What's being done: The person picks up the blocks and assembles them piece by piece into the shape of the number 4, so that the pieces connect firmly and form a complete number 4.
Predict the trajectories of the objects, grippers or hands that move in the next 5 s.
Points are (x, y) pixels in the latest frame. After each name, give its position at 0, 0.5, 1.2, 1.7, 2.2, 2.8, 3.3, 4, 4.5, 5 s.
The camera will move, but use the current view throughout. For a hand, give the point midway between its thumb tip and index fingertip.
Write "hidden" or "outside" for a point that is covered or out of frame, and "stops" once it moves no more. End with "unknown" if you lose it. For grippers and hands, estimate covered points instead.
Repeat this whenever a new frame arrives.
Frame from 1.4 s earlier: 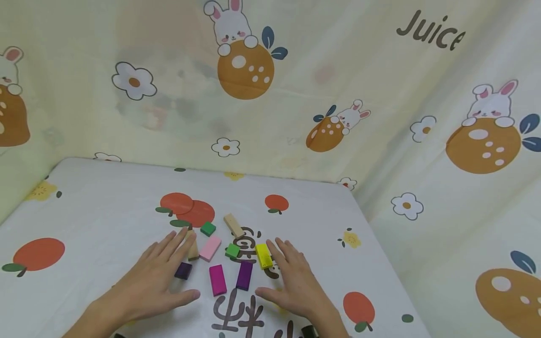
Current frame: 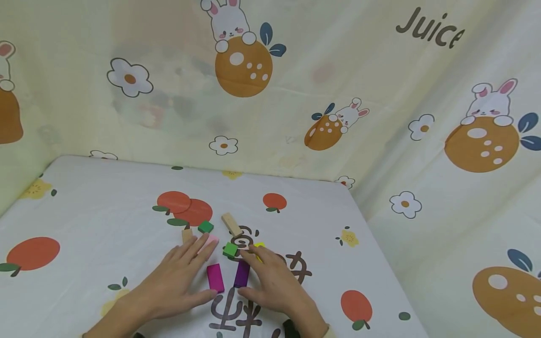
long purple block: (242, 274) (242, 274) (240, 276) (239, 287) (234, 300) stops
left hand: (228, 262) (234, 262) (232, 270) (231, 270) (231, 270) (231, 270) (231, 270) (232, 270) (240, 283) (247, 307)
right hand: (249, 267) (247, 270) (248, 272) (245, 283) (239, 295) (239, 300) (239, 300) (237, 301) (250, 285) (245, 268)

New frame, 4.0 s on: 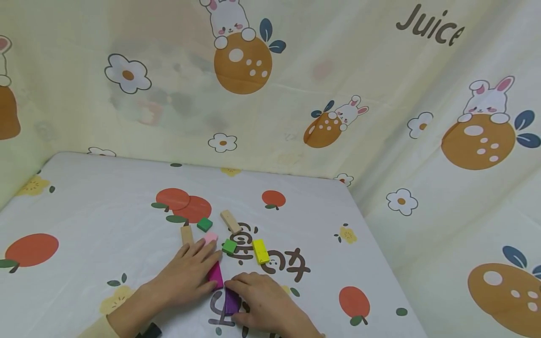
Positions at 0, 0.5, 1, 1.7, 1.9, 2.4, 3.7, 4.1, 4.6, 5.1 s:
long magenta block: (216, 275) (216, 275) (216, 275) (213, 273) (213, 272) (213, 273) (219, 266) (231, 267) stops
left hand: (231, 266) (239, 280) (246, 303) (244, 306) (244, 307) (246, 310) stops
right hand: (237, 298) (249, 281) (245, 265) (225, 269) (225, 269) (224, 270) (228, 263) (239, 263) (241, 267) (241, 268)

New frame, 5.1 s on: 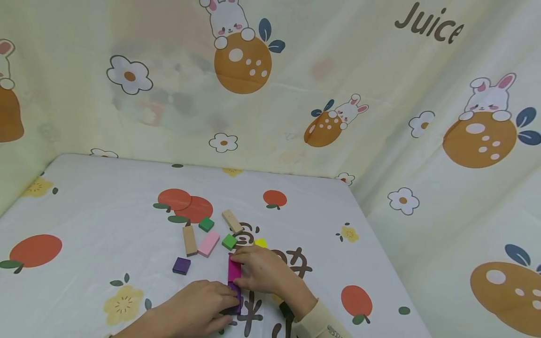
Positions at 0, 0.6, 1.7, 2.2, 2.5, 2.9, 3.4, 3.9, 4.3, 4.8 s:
left hand: (246, 310) (245, 308) (245, 294) stops
right hand: (243, 267) (243, 266) (244, 264) (242, 260) (239, 249) (236, 241) (235, 240) (238, 238) (240, 242) (242, 247)

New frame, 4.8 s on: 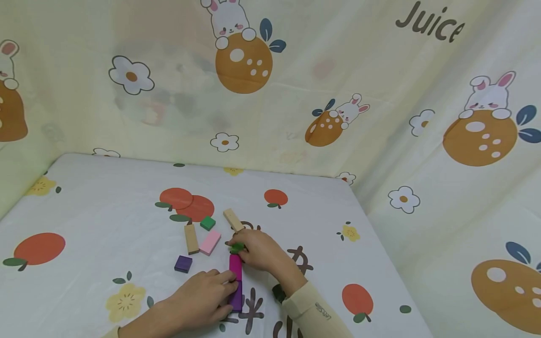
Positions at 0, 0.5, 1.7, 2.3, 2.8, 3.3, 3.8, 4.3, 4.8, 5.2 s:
left hand: (245, 294) (245, 294) (245, 293) (244, 289) (254, 274) (251, 275) unknown
right hand: (244, 246) (243, 247) (243, 246) (243, 244) (254, 235) (264, 238) (266, 237) (263, 235) (259, 240) (257, 243)

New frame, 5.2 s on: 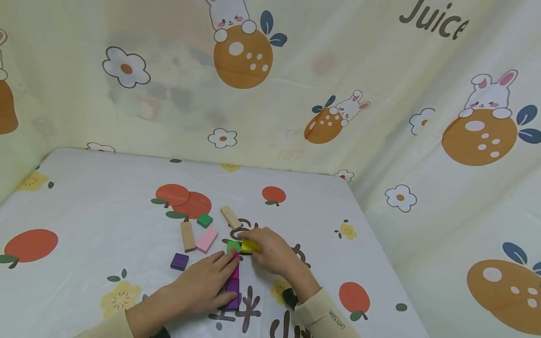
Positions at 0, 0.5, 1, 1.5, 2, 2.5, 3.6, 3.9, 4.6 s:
right hand: (255, 241) (253, 245) (253, 245) (253, 244) (251, 245) (247, 247) (244, 268) (242, 271) (242, 272)

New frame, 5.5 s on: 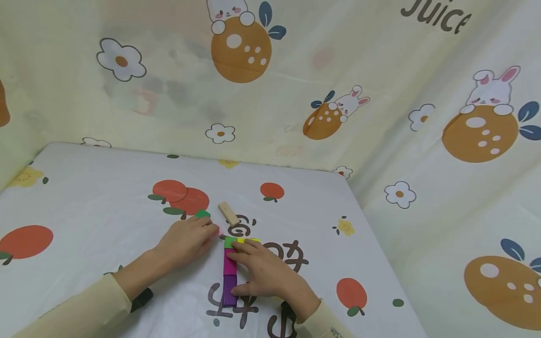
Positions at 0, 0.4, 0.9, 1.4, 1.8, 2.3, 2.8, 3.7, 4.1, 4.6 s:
long light pink block: (215, 233) (217, 239) (218, 240) (220, 242) (220, 242) (221, 242) hidden hidden hidden hidden
left hand: (225, 234) (226, 240) (225, 241) (225, 244) (226, 242) (227, 244) (232, 252) (238, 264) stops

